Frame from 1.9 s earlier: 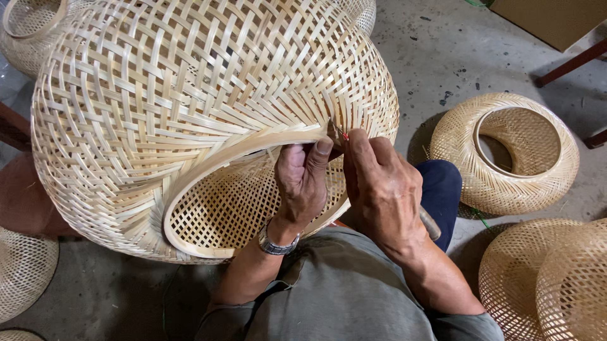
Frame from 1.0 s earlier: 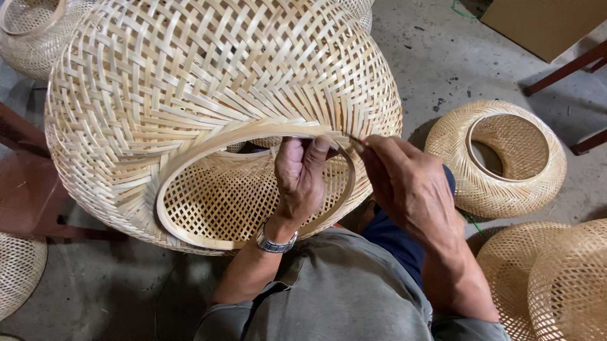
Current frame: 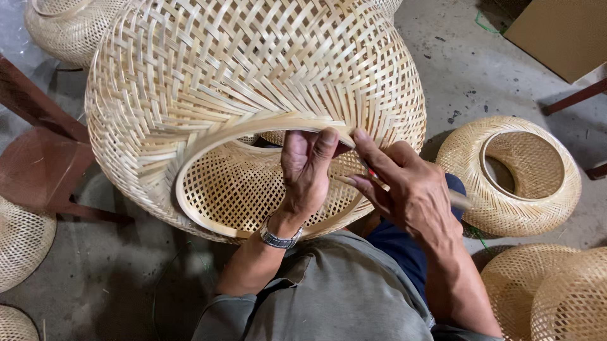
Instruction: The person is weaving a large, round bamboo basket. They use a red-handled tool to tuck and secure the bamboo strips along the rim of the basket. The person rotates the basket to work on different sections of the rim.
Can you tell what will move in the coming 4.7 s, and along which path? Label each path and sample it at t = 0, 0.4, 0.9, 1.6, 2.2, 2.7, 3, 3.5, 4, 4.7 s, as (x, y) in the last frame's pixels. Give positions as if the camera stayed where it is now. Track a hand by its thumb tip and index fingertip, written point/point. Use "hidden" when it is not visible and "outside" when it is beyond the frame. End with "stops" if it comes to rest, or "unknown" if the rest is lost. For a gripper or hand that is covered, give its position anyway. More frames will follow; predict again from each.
large woven bamboo basket: (256, 104) (254, 106) (249, 106) (294, 111) (290, 105) (257, 98) stops
red-handled knife tool: (375, 174) (373, 172) (371, 171) (461, 121) (450, 180) (403, 182) (389, 162) (386, 153) (386, 146) (388, 145)
left hand: (324, 140)/(330, 130) (322, 138)/(327, 128) (320, 133)/(328, 127) (283, 89)/(318, 109) (311, 95)/(315, 73) (297, 106)/(295, 78) (299, 119)/(294, 92) (312, 128)/(309, 110) (312, 127)/(308, 130) (307, 122)/(307, 108)
right hand: (351, 184)/(360, 134) (350, 186)/(365, 131) (345, 195)/(369, 129) (415, 131)/(445, 73) (472, 130)/(468, 107) (398, 182)/(386, 182) (380, 169)/(384, 158) (381, 163)/(391, 160) (386, 161)/(386, 165) (390, 151)/(388, 170)

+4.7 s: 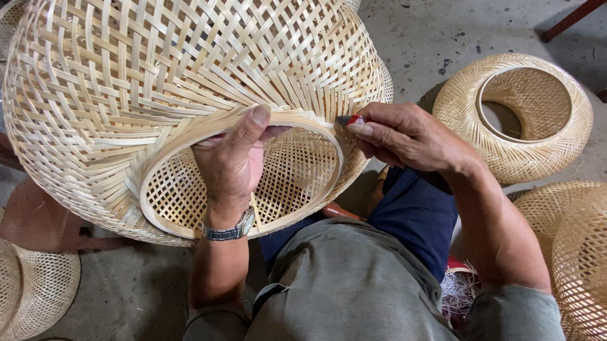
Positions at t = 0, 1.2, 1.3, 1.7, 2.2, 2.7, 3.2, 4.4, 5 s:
large woven bamboo basket: (194, 106) (200, 104) (198, 104) (196, 103) (214, 109) (213, 111) (208, 112) (278, 98) (229, 95)
red-handled knife tool: (356, 121) (357, 126) (352, 126) (350, 124) (357, 133) (348, 127) (336, 129) (451, 112) (404, 139)
left hand: (258, 116)/(256, 100) (268, 111)/(262, 92) (266, 112)/(262, 94) (259, 111)/(253, 90) (260, 127)/(264, 101) (275, 131)/(276, 119) (268, 132)/(282, 128) (294, 118)/(300, 98) (302, 100)/(312, 82)
right hand: (358, 127)/(362, 147) (354, 139)/(365, 141) (351, 143)/(357, 144) (363, 152)/(352, 146) (351, 144)/(354, 132) (345, 142)/(350, 133) (340, 151)/(343, 137) (413, 108)/(440, 63) (378, 133)/(390, 101)

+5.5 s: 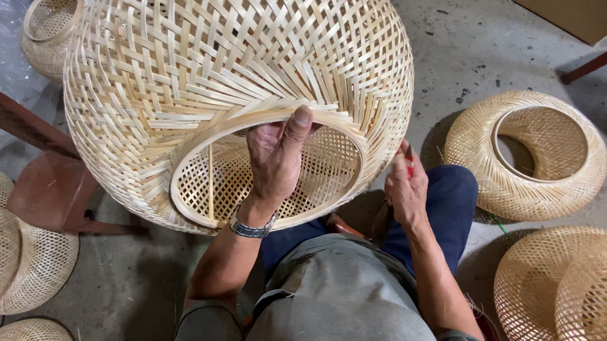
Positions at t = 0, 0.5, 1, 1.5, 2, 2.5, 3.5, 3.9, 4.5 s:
large woven bamboo basket: (239, 99) (233, 99) (229, 106) (229, 110) (218, 114) (210, 116) (214, 110) (215, 108) (220, 106)
red-handled knife tool: (409, 170) (417, 181) (358, 150) (344, 138) (343, 134) (347, 122) (342, 131) (339, 126) (336, 126)
left hand: (300, 117)/(318, 117) (264, 113)/(283, 105) (280, 127)/(298, 134) (289, 131)/(303, 130) (291, 131)/(305, 131) (296, 133)/(305, 118) (289, 133)/(297, 126) (285, 133)/(295, 128) (286, 132)/(292, 120)
right hand: (398, 155)/(395, 136) (420, 174)/(408, 164) (360, 169)/(364, 137) (346, 163)/(350, 126) (345, 151)/(346, 118) (350, 136)/(341, 122) (343, 148)/(340, 123) (342, 144)/(340, 115) (344, 152)/(343, 120)

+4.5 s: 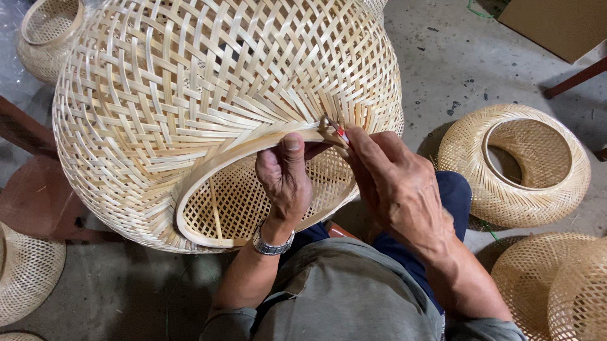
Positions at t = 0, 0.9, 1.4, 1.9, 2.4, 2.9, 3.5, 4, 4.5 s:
large woven bamboo basket: (228, 114) (231, 111) (231, 112) (235, 112) (237, 110) (238, 112) (243, 116) (249, 116) (239, 114)
red-handled knife tool: (342, 134) (344, 139) (345, 142) (347, 138) (349, 131) (362, 141) (355, 144) (358, 145) (360, 148)
left hand: (292, 139)/(296, 127) (286, 140)/(295, 129) (285, 136)/(293, 143) (290, 143)/(296, 134) (308, 143)/(303, 133) (309, 144)/(302, 136) (311, 147)/(301, 136) (314, 148)/(303, 129) (306, 146)/(295, 124)
right hand: (350, 158)/(349, 127) (343, 158)/(342, 131) (344, 158)/(345, 133) (347, 152)/(346, 133) (353, 143)/(353, 136) (373, 152)/(369, 140) (360, 157)/(364, 146) (364, 157)/(362, 151) (357, 157)/(362, 144)

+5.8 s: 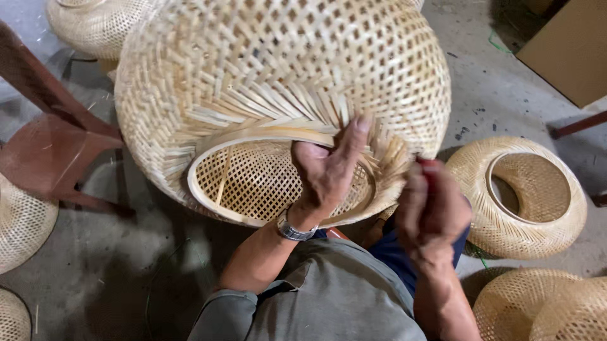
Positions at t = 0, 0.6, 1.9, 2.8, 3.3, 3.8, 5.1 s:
large woven bamboo basket: (283, 102) (302, 104) (317, 109) (284, 100) (281, 99) (277, 99) (277, 96)
red-handled knife tool: (428, 173) (468, 157) (429, 199) (423, 205) (406, 168) (390, 160) (388, 144)
left hand: (361, 130)/(360, 113) (368, 144)/(369, 161) (335, 91)/(354, 93) (344, 101)/(346, 96) (344, 111)/(348, 111) (356, 118)/(356, 100) (349, 136)/(349, 119)
right hand: (419, 166)/(423, 155) (438, 163)/(465, 118) (445, 178)/(426, 188) (435, 185)/(420, 180) (387, 158)/(411, 138) (377, 153)/(388, 133) (387, 159)/(393, 139)

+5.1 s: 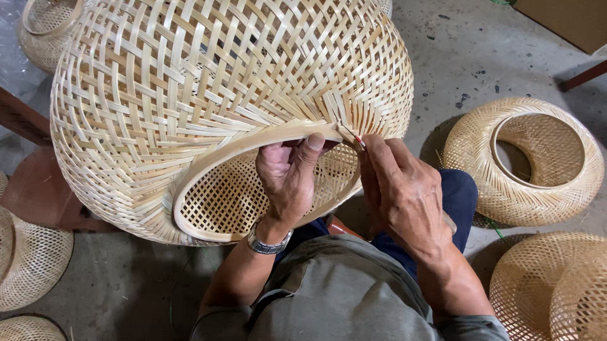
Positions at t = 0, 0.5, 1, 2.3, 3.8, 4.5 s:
large woven bamboo basket: (232, 110) (230, 110) (231, 109) (241, 97) (232, 113) (224, 115)
red-handled knife tool: (359, 143) (357, 141) (355, 141) (337, 151) (341, 145) (345, 137)
left hand: (316, 140)/(315, 121) (313, 139)/(314, 119) (310, 139)/(310, 119) (301, 147)/(276, 114) (309, 145)/(298, 123) (315, 145)/(306, 126)
right hand: (361, 158)/(364, 137) (361, 159)/(364, 129) (361, 161)/(363, 131) (341, 171)/(348, 138) (349, 170)/(346, 132) (350, 154)/(353, 123)

